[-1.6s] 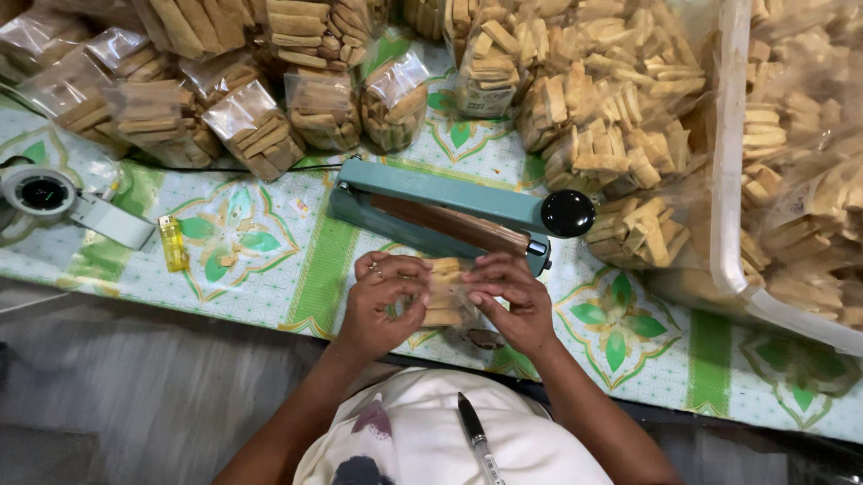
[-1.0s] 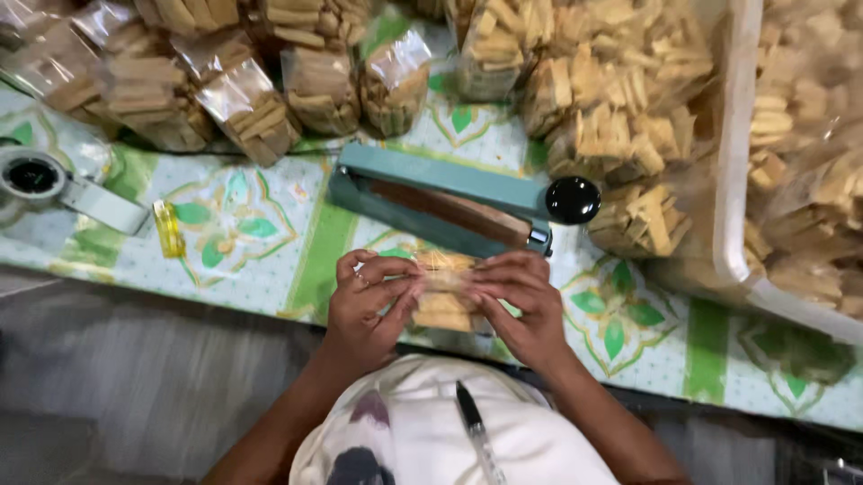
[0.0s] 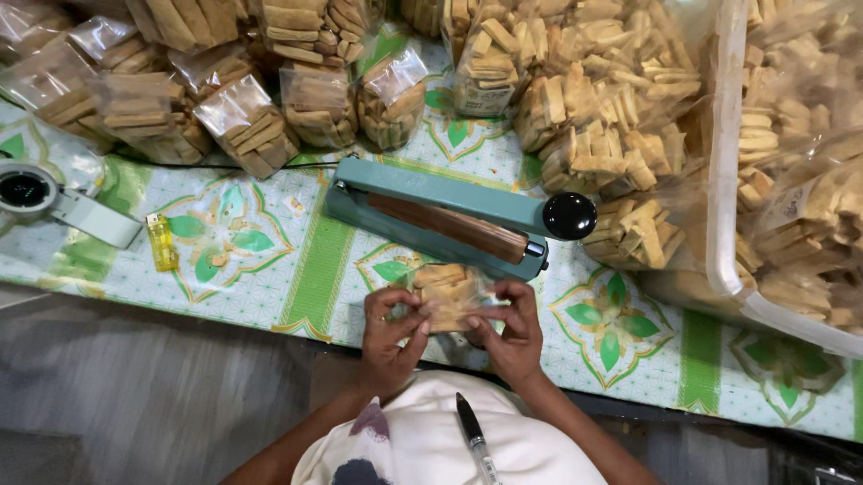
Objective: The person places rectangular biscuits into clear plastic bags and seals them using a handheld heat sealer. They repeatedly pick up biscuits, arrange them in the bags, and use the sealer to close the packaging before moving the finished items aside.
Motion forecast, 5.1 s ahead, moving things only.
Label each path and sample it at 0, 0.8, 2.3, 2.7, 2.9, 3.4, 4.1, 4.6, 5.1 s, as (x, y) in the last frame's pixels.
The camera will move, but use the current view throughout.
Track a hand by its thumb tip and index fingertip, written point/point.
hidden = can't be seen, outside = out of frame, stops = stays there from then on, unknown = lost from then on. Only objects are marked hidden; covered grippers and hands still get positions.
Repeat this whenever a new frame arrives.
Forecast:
clear bag of biscuits: (446, 296) (450, 315) (445, 301) (442, 305) (446, 306) (444, 304) (444, 306) (436, 303) (439, 301)
left hand: (428, 325)/(431, 306) (429, 309)/(432, 300) (442, 310)/(441, 268) (438, 299)/(436, 286) (448, 305)/(442, 295) (434, 300)/(431, 295) (448, 303)/(446, 295) (424, 313)/(410, 286) (426, 310)/(426, 304)
right hand: (471, 322)/(474, 311) (476, 309)/(476, 296) (465, 311)/(465, 294) (472, 296)/(466, 282) (470, 308)/(468, 293) (483, 316)/(486, 304) (461, 308)/(465, 294) (473, 315)/(495, 295) (458, 311)/(458, 301)

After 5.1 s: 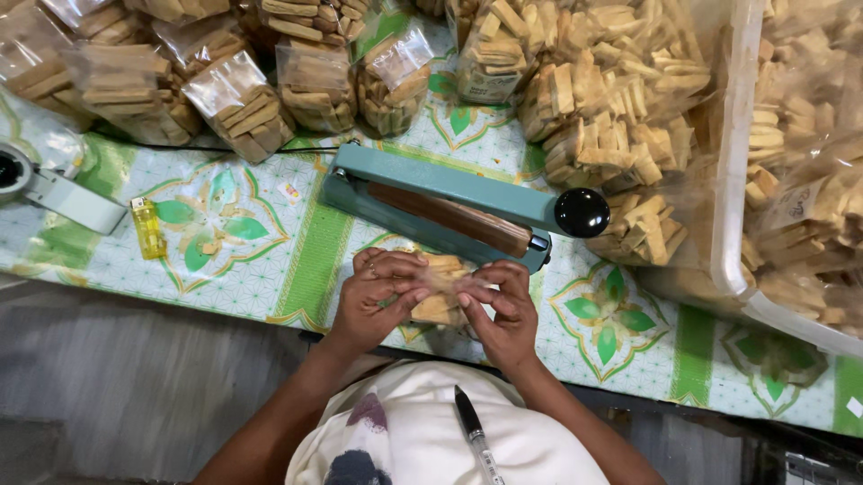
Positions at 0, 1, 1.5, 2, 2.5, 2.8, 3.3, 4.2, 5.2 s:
clear bag of biscuits: (440, 290) (435, 297) (436, 296) (452, 309) (458, 270) (450, 262) stops
left hand: (426, 300)/(427, 294) (428, 300)/(412, 260) (433, 298)/(427, 257) (446, 357)/(444, 244) (470, 273)/(474, 249) (464, 259)/(465, 244) (464, 258)/(463, 246) (468, 255)/(470, 243) (448, 295)/(436, 227)
right hand: (458, 300)/(458, 291) (452, 307)/(453, 289) (455, 303)/(454, 292) (480, 305)/(474, 290) (488, 204)/(476, 208) (471, 213)/(469, 206) (476, 213)/(464, 201) (490, 196)/(486, 194) (503, 152)/(500, 160)

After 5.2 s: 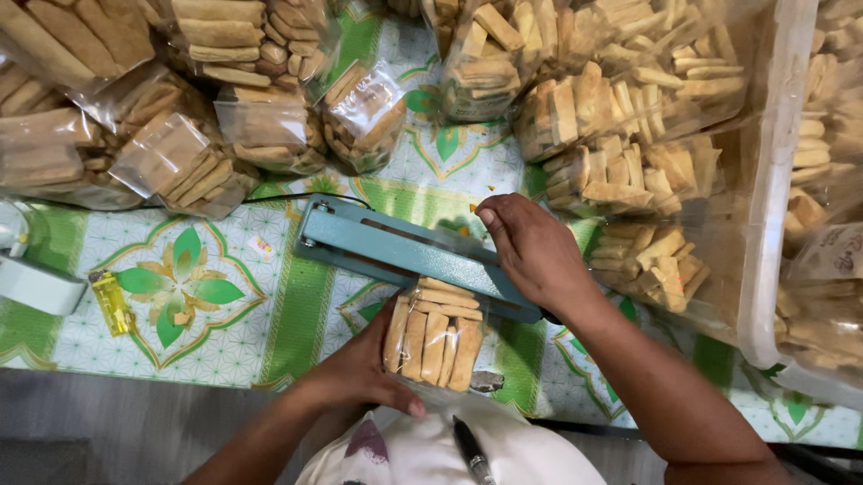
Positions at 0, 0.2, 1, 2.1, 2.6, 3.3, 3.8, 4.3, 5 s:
clear bag of biscuits: (433, 337) (438, 338) (433, 333) (435, 327) (435, 326) (436, 324) (443, 350) (431, 380) outside
left hand: (422, 400)/(416, 288) (434, 360)/(436, 300) (445, 340)/(452, 308) (442, 334)/(442, 298) (442, 333)/(440, 298) (445, 335)/(444, 301) (446, 409)/(424, 296) (406, 387)/(408, 380) outside
right hand: (485, 218)/(484, 217) (484, 218)/(482, 217) (487, 214)/(485, 216) (482, 232)/(464, 235) (485, 279)/(481, 253) (476, 267)/(469, 242) (488, 342)/(468, 333) (460, 368)/(457, 360) (505, 368)/(497, 353)

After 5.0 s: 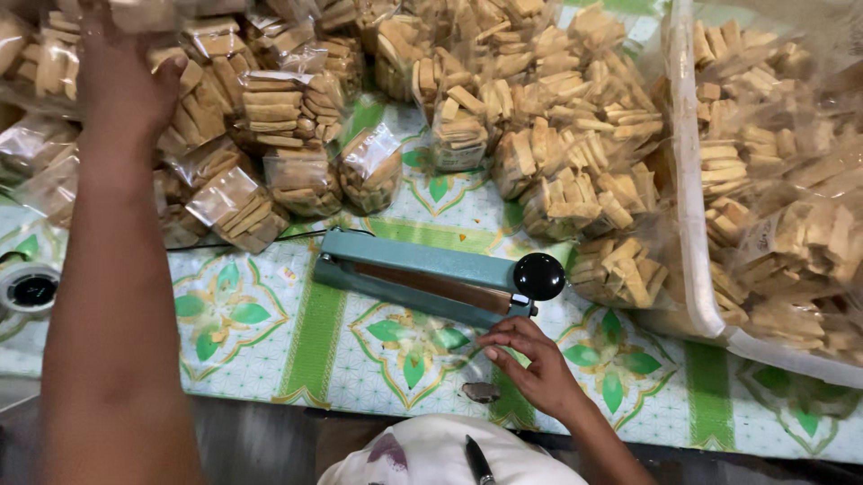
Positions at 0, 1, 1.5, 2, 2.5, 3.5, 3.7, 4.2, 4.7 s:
clear bag of biscuits: (458, 127) (421, 103) (408, 334) (406, 336) (402, 338) (407, 333) (408, 334) stops
left hand: (164, 60)/(142, 36) (392, 112)/(364, 107) (392, 390)/(402, 362) (417, 399)/(348, 307) (419, 381)/(387, 304) (422, 381)/(387, 303) (422, 382)/(388, 305) (439, 384)/(360, 311) (405, 395)/(357, 304)
right hand: (488, 353)/(481, 343) (479, 368)/(471, 348) (431, 387)/(445, 294) (440, 363)/(426, 311) (401, 331)/(391, 314) (423, 343)/(420, 320) (422, 346)/(416, 327) (402, 346)/(381, 324) (456, 370)/(435, 307)

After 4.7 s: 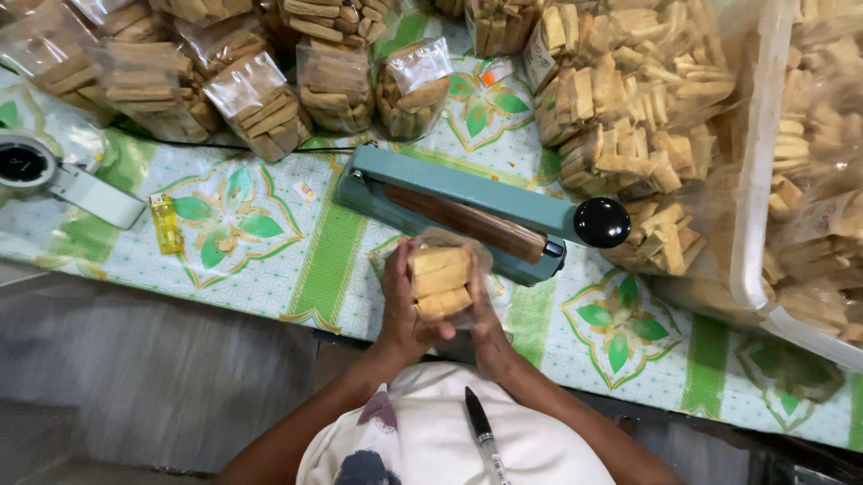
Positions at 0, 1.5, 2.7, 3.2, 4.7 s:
clear bag of biscuits: (442, 280) (449, 302) (455, 284) (452, 312) (445, 296)
left hand: (441, 331)/(392, 237) (410, 277)/(408, 277) (443, 298)/(442, 294) (427, 314)/(428, 307) (430, 303)/(431, 293)
right hand: (498, 312)/(474, 250) (481, 269)/(491, 259) (484, 296)/(486, 283) (484, 305)/(482, 293) (469, 301)/(471, 290)

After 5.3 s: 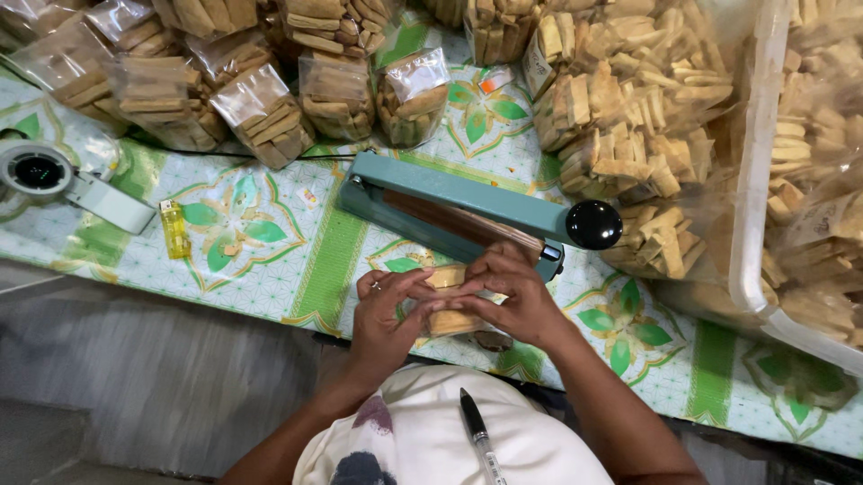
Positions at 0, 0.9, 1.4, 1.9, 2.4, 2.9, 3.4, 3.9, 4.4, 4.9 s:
clear bag of biscuits: (450, 300) (442, 297) (438, 293) (436, 300) (447, 293) (449, 293) (495, 317) (476, 276) stops
left hand: (435, 304)/(429, 268) (435, 293)/(430, 258) (433, 286)/(431, 245) (439, 283)/(455, 235) (442, 276)/(438, 268) (447, 320)/(447, 251) (498, 345)/(475, 266) (484, 274)/(475, 260) (485, 269)/(472, 257) (485, 265)/(468, 259)
right hand: (460, 305)/(457, 290) (468, 304)/(463, 289) (473, 303)/(473, 292) (467, 303)/(447, 296) (472, 289)/(477, 278) (468, 295)/(467, 284) (513, 274)/(516, 251) (499, 225)/(497, 226) (506, 199)/(496, 194) (543, 158)/(521, 154)

